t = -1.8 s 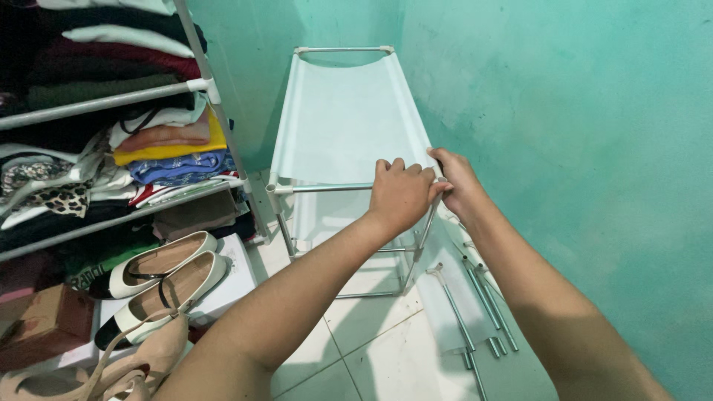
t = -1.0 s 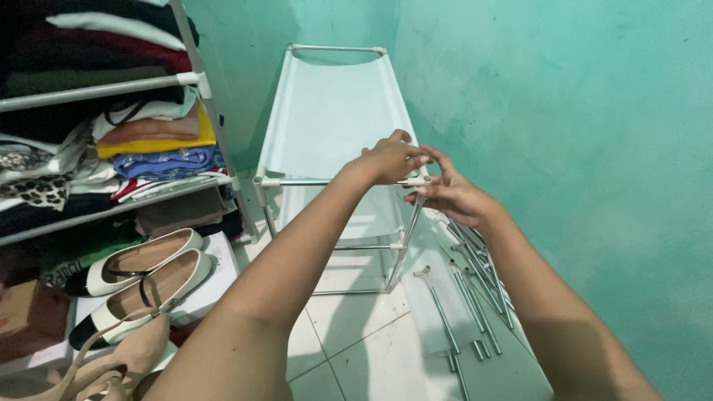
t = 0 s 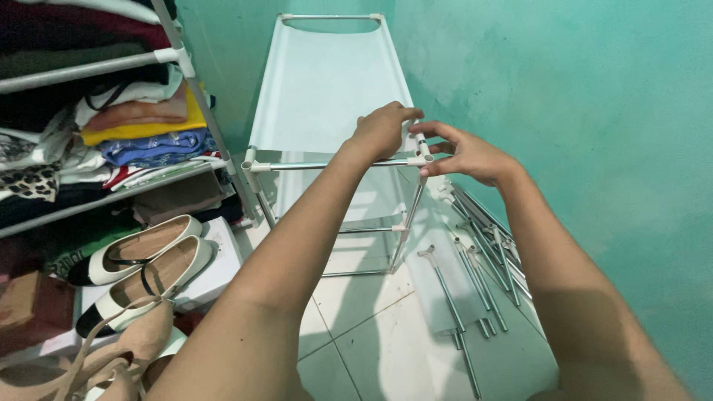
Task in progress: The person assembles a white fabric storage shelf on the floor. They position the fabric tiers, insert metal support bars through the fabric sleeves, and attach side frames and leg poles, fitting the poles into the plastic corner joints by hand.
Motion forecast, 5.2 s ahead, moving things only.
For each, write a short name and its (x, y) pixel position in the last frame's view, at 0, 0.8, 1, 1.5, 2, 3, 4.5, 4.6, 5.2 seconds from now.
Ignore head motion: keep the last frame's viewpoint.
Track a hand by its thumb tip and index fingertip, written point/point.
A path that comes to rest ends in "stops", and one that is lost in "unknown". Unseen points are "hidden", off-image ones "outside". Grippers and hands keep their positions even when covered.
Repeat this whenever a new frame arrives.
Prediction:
white fabric shelf rack: (338, 150) (338, 152) (340, 153) (344, 152) (353, 153) (348, 154) (348, 155) (348, 154) (352, 159)
left hand: (392, 132)/(419, 117) (392, 131)/(422, 123) (376, 112)/(395, 91) (267, 106)/(274, 128) (282, 113)/(285, 121) (281, 140)/(291, 144) (286, 125)/(293, 134) (282, 127)/(288, 131) (390, 133)/(388, 112)
right hand: (421, 177)/(410, 129) (420, 178)/(413, 147) (444, 145)/(435, 121) (479, 83)/(463, 101) (471, 110)/(452, 140) (441, 141)/(436, 140) (438, 128)/(435, 133) (439, 129)/(436, 134) (455, 216)/(452, 219)

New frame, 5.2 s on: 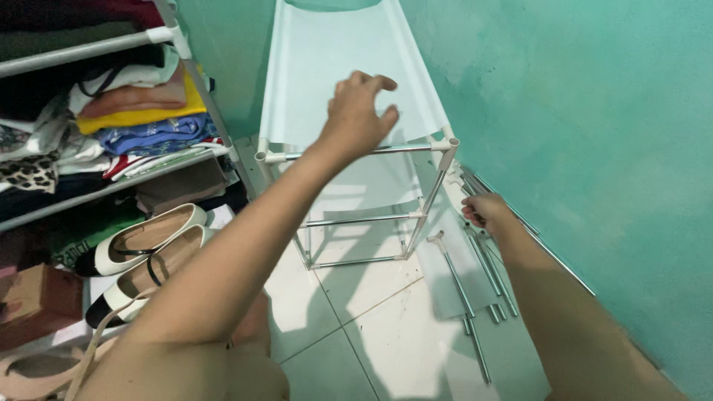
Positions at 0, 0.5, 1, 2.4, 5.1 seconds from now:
metal pole with plastic corner joint: (455, 275) (455, 275) (465, 208) (501, 41) (477, 57)
left hand: (393, 113)/(390, 90) (434, 146)/(429, 142) (440, 165)/(433, 152) (447, 152)/(432, 148) (440, 147)/(430, 141)
right hand: (460, 197)/(456, 200) (446, 277)/(452, 276) (454, 212)/(466, 214) (460, 86)/(482, 80) unknown

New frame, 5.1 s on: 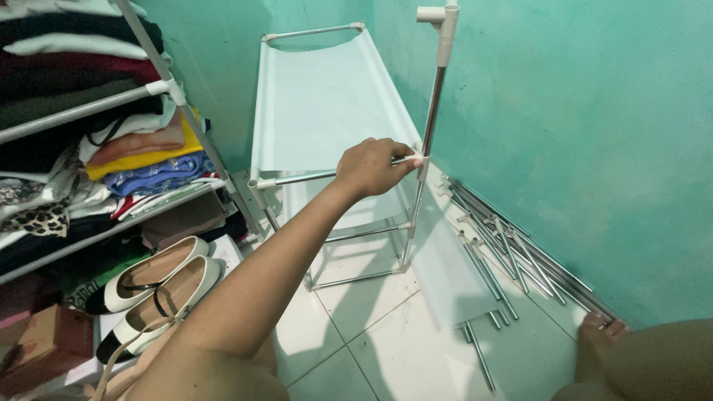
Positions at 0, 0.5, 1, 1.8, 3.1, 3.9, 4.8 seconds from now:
metal pole with plastic corner joint: (480, 267) (480, 267) (480, 267) (480, 267) (480, 267) (480, 267) (536, 103)
left hand: (419, 162)/(410, 158) (420, 162)/(411, 158) (425, 167)/(411, 152) (436, 162)/(429, 151) (435, 174)/(437, 152) (452, 262)/(464, 258) (497, 189)/(513, 175)

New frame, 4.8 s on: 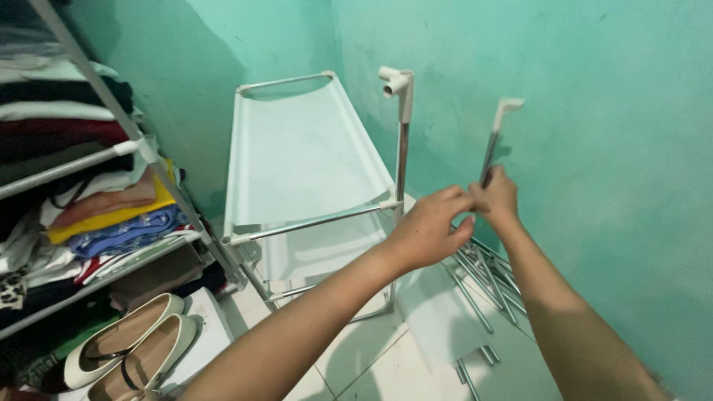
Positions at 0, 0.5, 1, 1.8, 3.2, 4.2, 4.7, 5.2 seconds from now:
metal pole with plastic corner joint: (494, 143) (342, 5) (224, 137) (187, 162) (197, 160) (210, 165) (216, 172) (218, 168)
left hand: (468, 224)/(481, 209) (343, 58)/(336, 21) (252, 112)/(214, 40) (199, 148)/(159, 71) (204, 151)/(168, 77) (208, 154)/(178, 89) (201, 138)/(188, 99) (204, 132)/(185, 95)
right hand: (469, 180)/(487, 174) (391, 91)/(386, 65) (267, 189)/(259, 179) (232, 209)/(227, 201) (241, 207)/(234, 198) (240, 213)/(240, 206) (240, 218)/(240, 209) (288, 176)/(278, 161)

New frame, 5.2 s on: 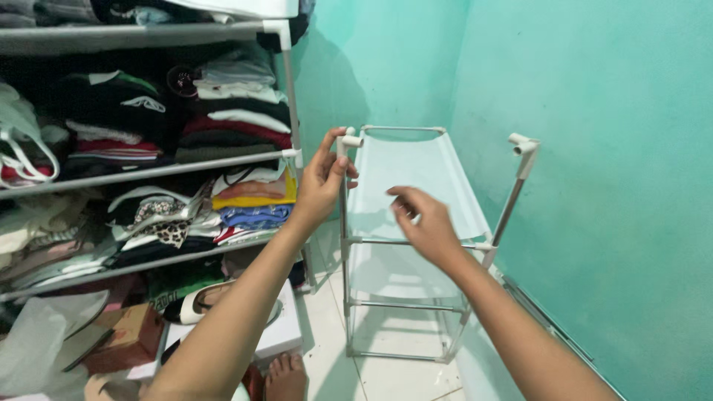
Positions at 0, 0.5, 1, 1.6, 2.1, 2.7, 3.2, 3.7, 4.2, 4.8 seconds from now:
left hand: (346, 158)/(340, 129) (360, 228)/(325, 223) (351, 231)/(334, 240) (341, 189)/(342, 187) (338, 155)/(326, 124) (357, 135)/(349, 138) (334, 122)/(347, 131) (374, 65)/(375, 54) (412, 114)/(400, 118) (379, 86)/(378, 79)
right hand: (397, 207)/(392, 193) (525, 159)/(538, 146) (522, 142)/(519, 137) (519, 144)/(517, 135) (521, 145)/(520, 136) (517, 145)/(521, 137) (512, 145)/(514, 134) (518, 148)/(519, 138) (577, 82)/(551, 83) (479, 138)/(484, 159)

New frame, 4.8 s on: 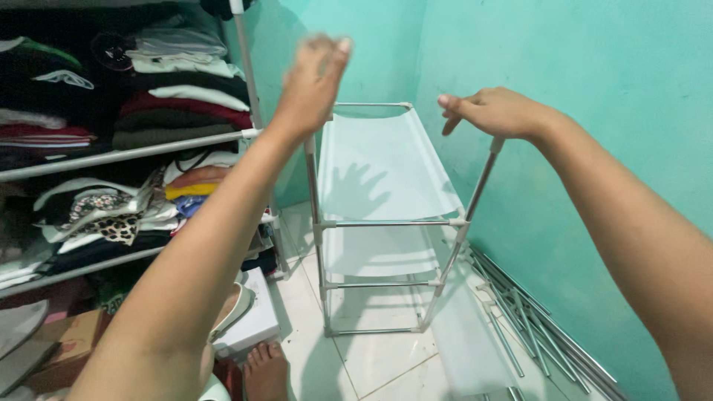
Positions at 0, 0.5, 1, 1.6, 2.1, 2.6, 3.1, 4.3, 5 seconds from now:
white fabric shelf rack: (383, 217) (383, 217) (380, 219) (368, 200) (394, 204) (421, 193) (459, 202) (411, 202) (385, 215)
metal pole with plastic corner joint: (486, 169) (486, 170) (478, 171) (477, 113) outside (576, 41) (334, 1) (381, 69) hidden
metal pole with plastic corner joint: (312, 170) (312, 170) (312, 170) (254, 73) outside outside hidden (297, 80) (299, 108)
left hand: (342, 55)/(339, 49) (359, 219)/(362, 234) (355, 220)/(356, 219) (324, 165)/(310, 150) (335, 25)/(336, 25) (385, 6)/(389, 2) outside/(386, 23) (374, 150)/(350, 140) (329, 179)/(322, 153)
right hand: (445, 111)/(449, 132) (458, 125)/(491, 135) (448, 177)/(446, 182) (431, 163)/(429, 168) (489, 132)/(478, 120) (655, 187)/(654, 189) (677, 242)/(660, 237) (438, 173)/(423, 177) (473, 211)/(466, 218)

